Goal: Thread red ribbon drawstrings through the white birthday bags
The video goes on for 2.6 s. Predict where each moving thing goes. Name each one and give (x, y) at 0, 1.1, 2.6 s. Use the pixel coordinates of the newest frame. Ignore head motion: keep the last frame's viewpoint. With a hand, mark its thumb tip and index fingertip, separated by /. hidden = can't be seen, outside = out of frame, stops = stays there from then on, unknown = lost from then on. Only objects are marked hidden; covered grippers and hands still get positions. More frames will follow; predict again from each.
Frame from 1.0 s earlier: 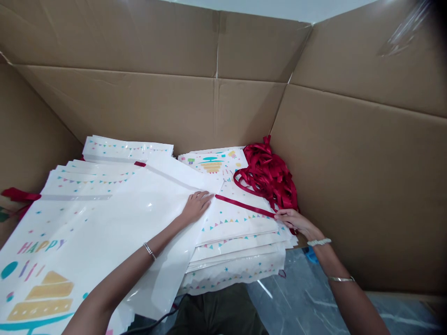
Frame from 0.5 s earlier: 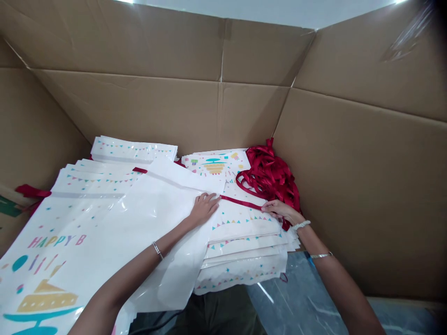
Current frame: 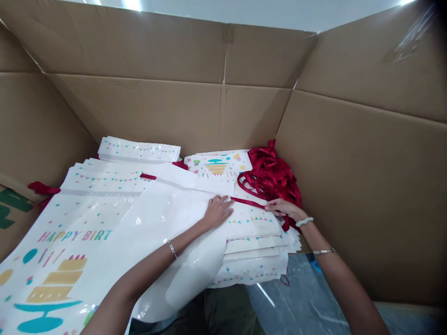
white plastic bag: (182, 234) (191, 242) (177, 238)
left hand: (231, 209)/(233, 202) (244, 212)/(244, 202) (161, 185)/(160, 185)
right hand: (265, 210)/(267, 212) (258, 206)/(261, 207) (240, 193)/(244, 192)

